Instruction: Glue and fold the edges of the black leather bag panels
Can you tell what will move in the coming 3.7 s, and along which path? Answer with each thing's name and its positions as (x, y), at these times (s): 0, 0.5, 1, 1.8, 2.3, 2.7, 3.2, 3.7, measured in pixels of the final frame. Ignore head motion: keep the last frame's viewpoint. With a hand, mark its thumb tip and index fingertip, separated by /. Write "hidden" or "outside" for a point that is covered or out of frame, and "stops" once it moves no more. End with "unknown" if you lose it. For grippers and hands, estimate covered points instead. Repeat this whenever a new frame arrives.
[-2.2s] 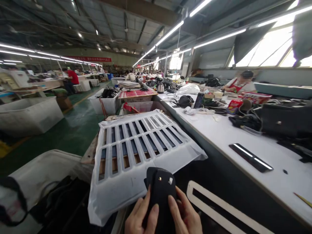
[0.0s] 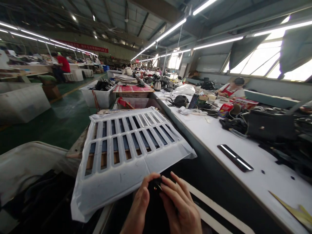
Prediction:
black leather handbag with gold studs: (156, 205) (160, 207) (164, 210) (163, 218) (164, 222) (162, 214) (162, 206) (162, 205)
left hand: (145, 186)/(158, 178) (140, 186)/(158, 183) (159, 193)/(161, 184) (161, 200)/(162, 186) (161, 200)/(163, 185) unknown

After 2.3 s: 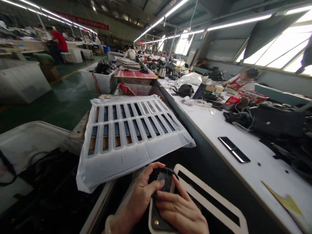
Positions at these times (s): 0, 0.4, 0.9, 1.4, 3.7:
black leather handbag with gold studs: (163, 201) (161, 195) (161, 187) (160, 187) outside
right hand: (165, 223)/(155, 220) (164, 193)/(157, 189) (165, 177)/(161, 174) (168, 174)/(172, 159) (44, 191)/(50, 167)

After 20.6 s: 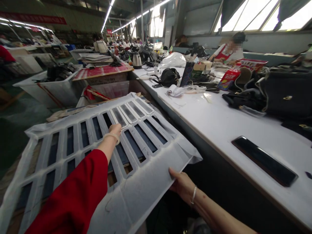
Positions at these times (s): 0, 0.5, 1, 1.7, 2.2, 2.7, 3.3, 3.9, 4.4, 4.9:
white slotted plastic tray: (100, 162) (104, 167) (106, 167) (97, 162) (52, 224) stops
black leather panel with pale-rimmed oblong base: (118, 116) (121, 118) (124, 120) (99, 103) hidden hidden hidden hidden hidden hidden
right hand: (168, 168)/(168, 172) (167, 195)/(164, 197) (166, 199)/(164, 201) (158, 175)/(159, 177) (173, 179)/(174, 161) unknown

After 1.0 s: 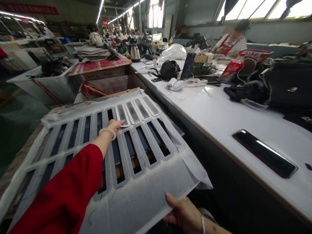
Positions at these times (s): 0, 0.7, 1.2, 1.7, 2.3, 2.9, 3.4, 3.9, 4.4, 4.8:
white slotted plastic tray: (105, 162) (96, 158) (48, 221) stops
black leather panel with pale-rimmed oblong base: (122, 115) (94, 97) hidden hidden hidden hidden hidden hidden hidden hidden
left hand: (122, 115)/(123, 116) (105, 106)/(106, 106) (125, 161)/(123, 157) unknown
right hand: (166, 192)/(164, 193) (158, 169)/(159, 171) (173, 175)/(174, 156) unknown

